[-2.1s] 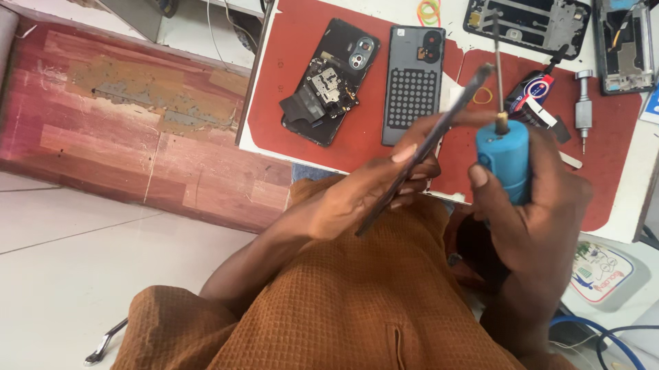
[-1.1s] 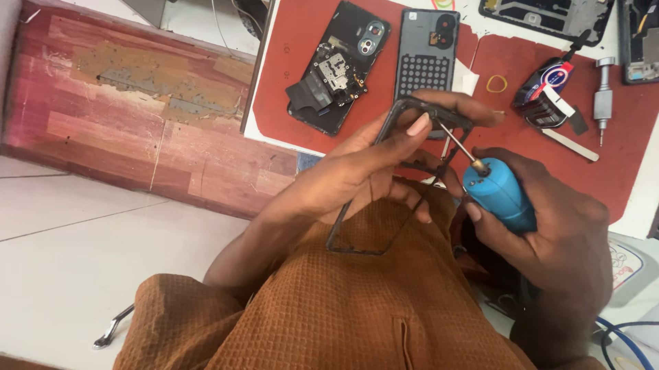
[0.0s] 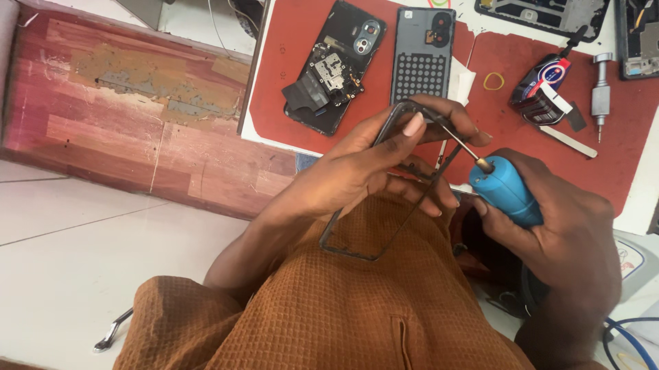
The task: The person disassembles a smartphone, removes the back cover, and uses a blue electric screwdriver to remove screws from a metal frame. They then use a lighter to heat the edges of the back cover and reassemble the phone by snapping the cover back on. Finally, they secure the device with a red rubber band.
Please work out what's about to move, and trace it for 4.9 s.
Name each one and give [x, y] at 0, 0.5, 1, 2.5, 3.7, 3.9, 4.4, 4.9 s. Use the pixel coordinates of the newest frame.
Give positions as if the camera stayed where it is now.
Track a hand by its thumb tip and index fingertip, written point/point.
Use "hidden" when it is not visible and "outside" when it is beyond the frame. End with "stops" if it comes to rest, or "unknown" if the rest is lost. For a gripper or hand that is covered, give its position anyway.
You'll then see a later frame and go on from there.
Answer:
blue electric rotary tool: [506, 191] [513, 196] [498, 191] [514, 199] [512, 190] [518, 192] [503, 183] [488, 189]
black hollow phone frame: [391, 180] [385, 178] [394, 189] [394, 174] [388, 169] [385, 167] [386, 167] [385, 147]
left hand: [424, 105]/[462, 119] [415, 104]/[456, 118] [441, 126]/[470, 144] [418, 115]/[466, 111] [393, 95]/[456, 114] [388, 95]/[444, 110] [394, 91]/[454, 118] [363, 55]/[440, 64]
right hand: [473, 202]/[498, 156] [484, 205]/[505, 162] [471, 201]/[491, 156] [481, 204]/[507, 161] [483, 197]/[506, 158] [487, 200]/[511, 160] [477, 189]/[496, 151] [464, 196]/[479, 163]

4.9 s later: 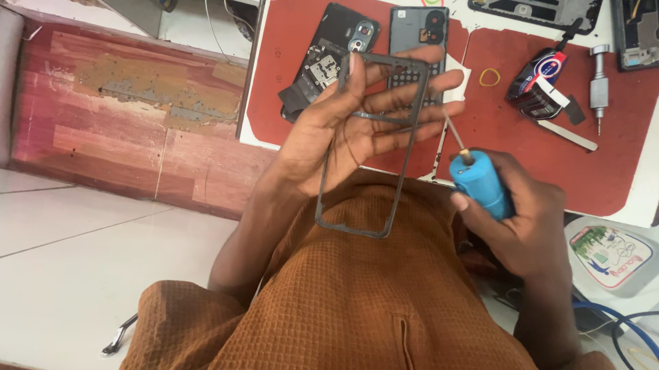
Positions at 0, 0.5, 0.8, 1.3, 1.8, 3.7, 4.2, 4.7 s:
blue electric rotary tool: [481, 184] [469, 173] [465, 173] [419, 192] [410, 191] hidden hidden hidden
black hollow phone frame: [373, 146] [370, 147] [347, 112] [338, 84] [327, 73] stops
left hand: [346, 56]/[425, 62] [354, 67]/[424, 75] [343, 48]/[357, 24] [347, 4]/outside [411, 91]/[437, 105] [470, 232]/[461, 235] [456, 242]/[442, 235] [453, 172]/[472, 172]
right hand: [457, 192]/[471, 158] [444, 178]/[460, 145] [446, 171]/[446, 140] [435, 174]/[397, 147] [412, 182]/[406, 150] unknown

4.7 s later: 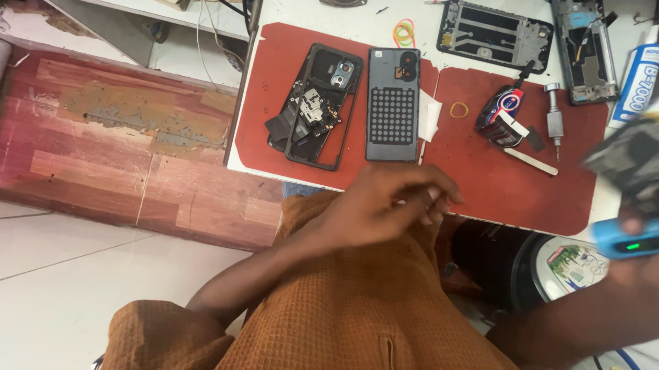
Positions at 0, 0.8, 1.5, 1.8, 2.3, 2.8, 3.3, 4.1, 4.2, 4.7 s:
grey phone back cover: [393, 105] [393, 105] [393, 105] [393, 105] [398, 98] [550, 82] [462, 116] [438, 95] [462, 150] [445, 125]
open phone with exposed battery: hidden [377, 220] [353, 137] [344, 140] [345, 137] [387, 134] [410, 120] stops
black and red glue tube: [500, 114] [500, 114] [500, 114] [500, 114] [500, 114] [500, 114] [500, 114] [500, 114] [500, 114] [533, 113]
small black glue cap: [527, 69] [527, 69] [527, 69] [527, 69] [527, 69] [527, 69] [527, 69] [527, 69] [527, 69] [526, 125]
left hand: [440, 190]/[458, 190] [354, 216]/[424, 170] [353, 128]/[362, 80] [339, 107]/[341, 70] [327, 97]/[333, 69] [403, 106]/[373, 58] [419, 124]/[416, 86] [426, 147]/[440, 127] [429, 170]/[443, 136] [438, 158]/[456, 130]

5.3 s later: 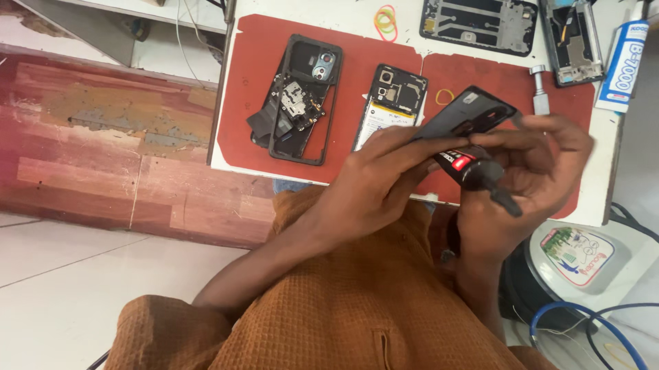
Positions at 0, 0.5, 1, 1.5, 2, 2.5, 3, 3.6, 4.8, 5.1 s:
grey phone back cover: [453, 123] [434, 114] [450, 123] [483, 94] [472, 32] [420, 134] [401, 179] [396, 181] [400, 182] [401, 183]
black and red glue tube: [468, 168] [473, 150] [499, 157] [531, 159] [566, 132] [562, 143] [489, 153] [450, 144] [469, 149] [469, 151]
small black glue cap: [507, 202] [555, 116] [559, 149] [512, 121] [477, 99] hidden hidden hidden hidden hidden
left hand: [427, 170]/[452, 136] [428, 167]/[443, 133] [463, 179]/[459, 142] [489, 133]/[492, 106] [473, 89]/[462, 62] [428, 140]/[408, 49] [427, 170]/[442, 109] [357, 116]/[428, 116] [376, 119]/[441, 120] [377, 124]/[441, 118]
right hand: [465, 142]/[490, 134] [467, 163]/[466, 155] [475, 175]/[475, 159] [539, 165]/[555, 145] [559, 146]/[583, 129] [572, 166]/[566, 136] [474, 152]/[507, 125] [449, 127]/[450, 113] [470, 127]/[466, 118] [470, 130]/[470, 117]

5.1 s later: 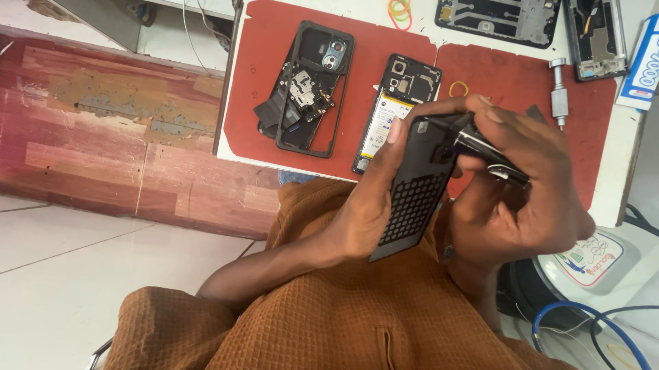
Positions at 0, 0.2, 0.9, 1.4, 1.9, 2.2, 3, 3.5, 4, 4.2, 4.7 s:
left hand: [392, 122]/[459, 118] [393, 123]/[464, 118] [389, 122]/[465, 122] [384, 125]/[464, 110] [379, 127]/[458, 108] [375, 130]/[457, 104] [373, 131]/[452, 104] [369, 132]/[447, 109] [366, 140]/[447, 106] stops
right hand: [489, 131]/[490, 118] [493, 132]/[493, 121] [495, 131]/[494, 121] [493, 134]/[495, 121] [498, 125]/[500, 117] [497, 125]/[499, 118] [499, 131]/[497, 116] [500, 129]/[502, 112] [507, 131]/[504, 118] [507, 129]/[507, 115] [507, 135]/[503, 118]

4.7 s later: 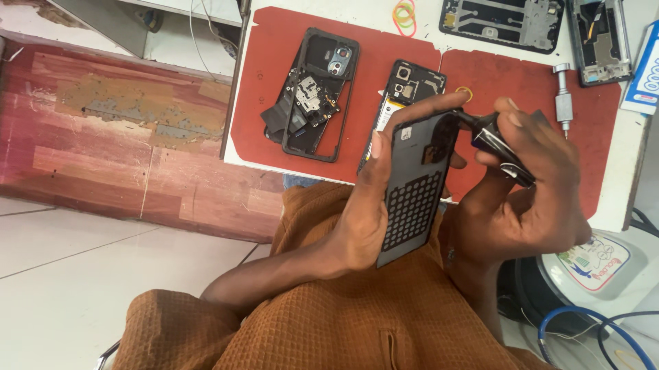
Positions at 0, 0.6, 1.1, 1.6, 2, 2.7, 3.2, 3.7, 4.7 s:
grey phone back cover: [416, 185] [415, 183] [417, 179] [415, 177] [413, 176] [415, 176] [415, 175] [415, 173] [410, 170]
black and red glue tube: [501, 150] [506, 151] [505, 156] [499, 161] [496, 166] [493, 165] [491, 172] [487, 178] [482, 186]
left hand: [368, 145]/[448, 110] [374, 146]/[447, 115] [388, 138]/[452, 108] [380, 141]/[452, 108] [375, 139]/[449, 107] [374, 139]/[446, 105] [371, 135]/[444, 107] [373, 130]/[447, 105] [364, 126]/[435, 101]
right hand: [511, 138]/[507, 121] [515, 143]/[511, 122] [517, 146]/[509, 129] [512, 150]/[508, 131] [510, 150]/[499, 140] [506, 149]/[499, 136] [505, 157]/[494, 149] [502, 175]/[490, 156] [495, 189]/[486, 159]

